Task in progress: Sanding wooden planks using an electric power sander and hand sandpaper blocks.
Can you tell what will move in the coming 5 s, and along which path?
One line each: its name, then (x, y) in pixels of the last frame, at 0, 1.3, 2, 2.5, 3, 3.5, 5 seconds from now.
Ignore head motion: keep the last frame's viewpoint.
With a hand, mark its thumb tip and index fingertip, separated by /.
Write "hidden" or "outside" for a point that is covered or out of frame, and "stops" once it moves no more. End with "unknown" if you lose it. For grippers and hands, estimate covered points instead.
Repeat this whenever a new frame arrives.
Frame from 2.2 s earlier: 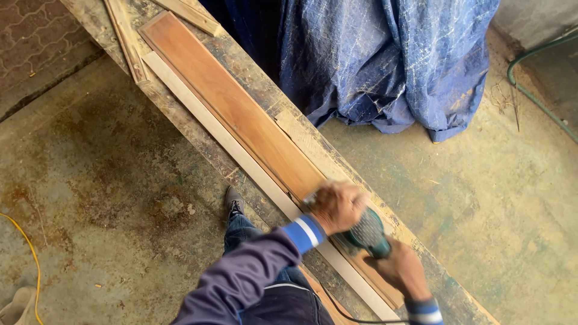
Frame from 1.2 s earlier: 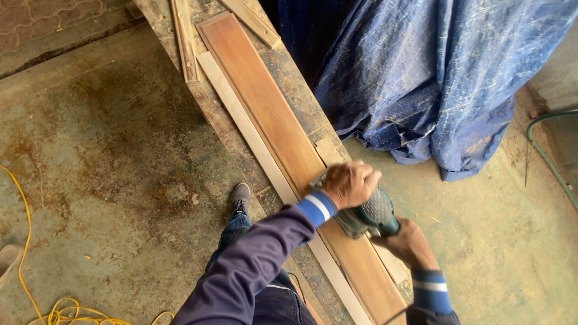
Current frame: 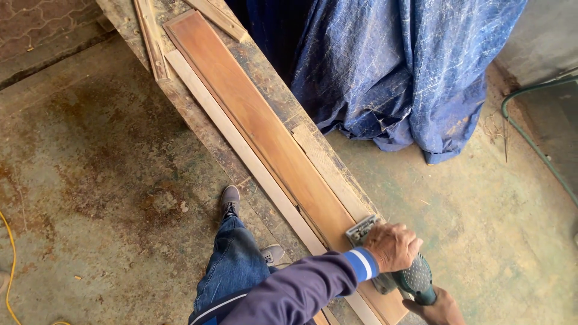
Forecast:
green electric power sander: (399, 266) (369, 254) (386, 263) (329, 193) (279, 150) (343, 224) hidden
left hand: (419, 239)/(407, 243) (383, 223)/(371, 237) (411, 240)/(399, 241) (339, 152)/(333, 160) (291, 111)/(293, 121) (372, 192)/(369, 196) (334, 242)/(336, 224)
right hand: (405, 302)/(416, 298) (374, 293)/(384, 287) (386, 297)/(395, 290) (332, 220)/(341, 218) (293, 189)/(298, 183) (348, 254)/(360, 254) unknown

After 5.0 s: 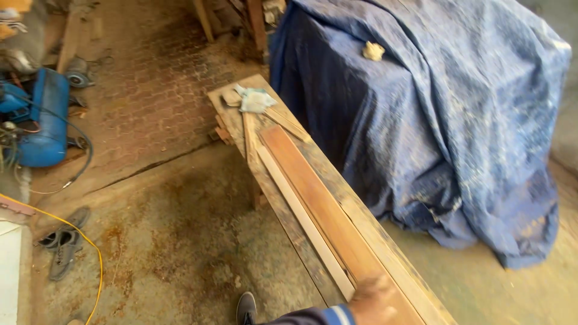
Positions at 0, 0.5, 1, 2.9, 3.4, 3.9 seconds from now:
brown sanding block tied with string: (231, 97) (231, 97) (231, 97) (240, 98) (314, 160) (334, 203)
folded green-edged sandpaper: (255, 102) (255, 102) (255, 102) hidden (369, 251) (388, 289)
left hand: (391, 310)/(391, 290) (230, 240)/(230, 230) (209, 198)/(206, 193) (233, 98)/(239, 92) (301, 157)/(315, 156) (325, 206)/(347, 207)

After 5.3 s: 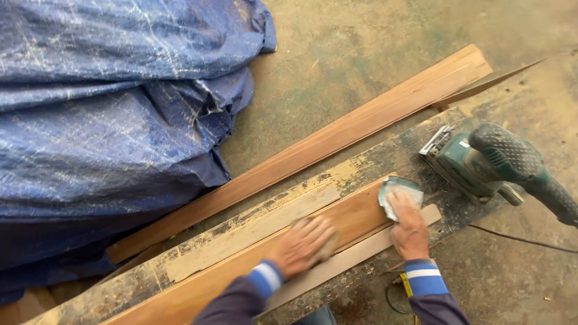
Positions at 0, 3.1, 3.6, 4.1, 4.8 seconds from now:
brown sanding block tied with string: (314, 239) outside outside outside hidden
folded green-edged sandpaper: (400, 197) hidden hidden (203, 290) (300, 254)
gray square sandpaper pad: outside outside outside (155, 298) (221, 281)
left hand: (324, 254)/(331, 227) outside outside outside (223, 302)/(239, 275)

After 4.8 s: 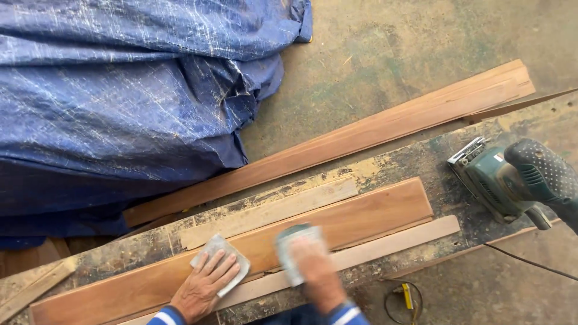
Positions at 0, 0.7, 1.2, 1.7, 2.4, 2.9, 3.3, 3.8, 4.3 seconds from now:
folded green-edged sandpaper: (302, 252) (415, 221) (424, 217) (425, 217) (318, 225) (294, 238) (393, 219) (391, 215) (399, 200)
gray square sandpaper pad: (220, 265) (237, 259) (287, 246) (299, 239) (233, 259) stops
left hand: (220, 286)/(239, 262) (234, 277)/(258, 260) (283, 263)/(312, 251) (284, 256)/(312, 243) (224, 277)/(245, 262) (222, 277)/(244, 261) (226, 279)/(244, 260) stops
right hand: (313, 262)/(302, 241) (398, 233)/(398, 215) (418, 234)/(416, 209) (413, 232)/(415, 208) (314, 234)/(314, 216) (298, 251)/(302, 229) (366, 237)/(374, 219) (366, 228)/(374, 213) (371, 212)/(380, 198)

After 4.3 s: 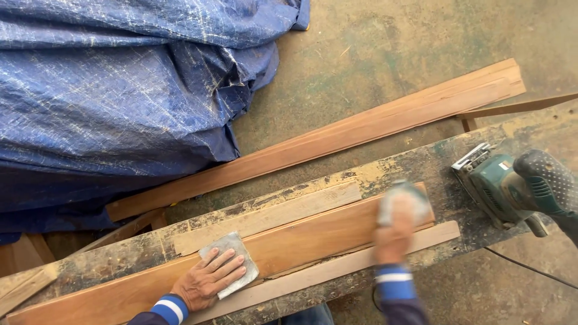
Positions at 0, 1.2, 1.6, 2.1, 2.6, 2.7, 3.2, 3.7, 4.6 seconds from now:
folded green-edged sandpaper: (404, 205) (432, 208) (424, 236) (430, 290) (432, 295) (428, 293) (458, 268) (271, 257) (289, 248)
gray square sandpaper pad: (228, 265) (394, 205) (387, 213) (398, 225) (370, 233) (407, 221) (260, 256) (206, 282) (105, 306)
left hand: (225, 286)/(244, 268) (383, 233)/(410, 215) (380, 231)/(409, 218) (390, 241)/(419, 231) (363, 249)/(394, 239) (391, 236)/(424, 228) (254, 275)/(276, 261) (189, 308)/(214, 286) (100, 323)/(119, 309)
right hand: (374, 216)/(384, 202) (419, 223)/(424, 201) (414, 254)/(421, 235) (429, 311)/(438, 298) (433, 315)/(437, 302) (429, 313)/(433, 300) (456, 290)/(465, 274) (275, 275)/(271, 248) (263, 259)/(270, 240)

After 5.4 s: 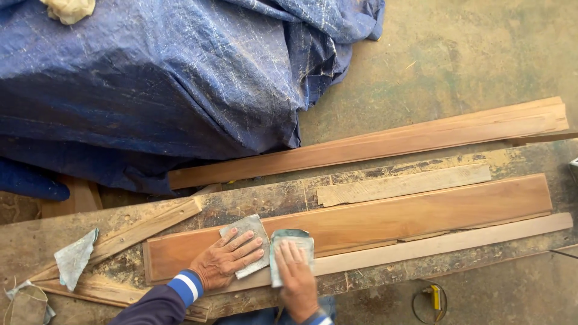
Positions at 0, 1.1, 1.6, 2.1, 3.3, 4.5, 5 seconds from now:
folded green-edged sandpaper: (292, 254) (328, 258) (313, 251) (392, 236) (294, 246) (256, 246) (380, 223)
gray square sandpaper pad: (246, 245) (244, 247) (243, 246) (349, 234) (196, 239) stops
left hand: (239, 264)/(262, 251) (237, 263)/(259, 251) (237, 264)/(261, 251) (339, 256)/(365, 240) (214, 251)/(206, 227) (216, 256)/(206, 229) (218, 258)/(207, 229)
right hand: (297, 266)/(289, 245) (333, 266)/(328, 247) (320, 260)/(316, 240) (399, 248)/(396, 224) (314, 258)/(290, 245) (270, 259)/(246, 252) (367, 241)/(361, 218)

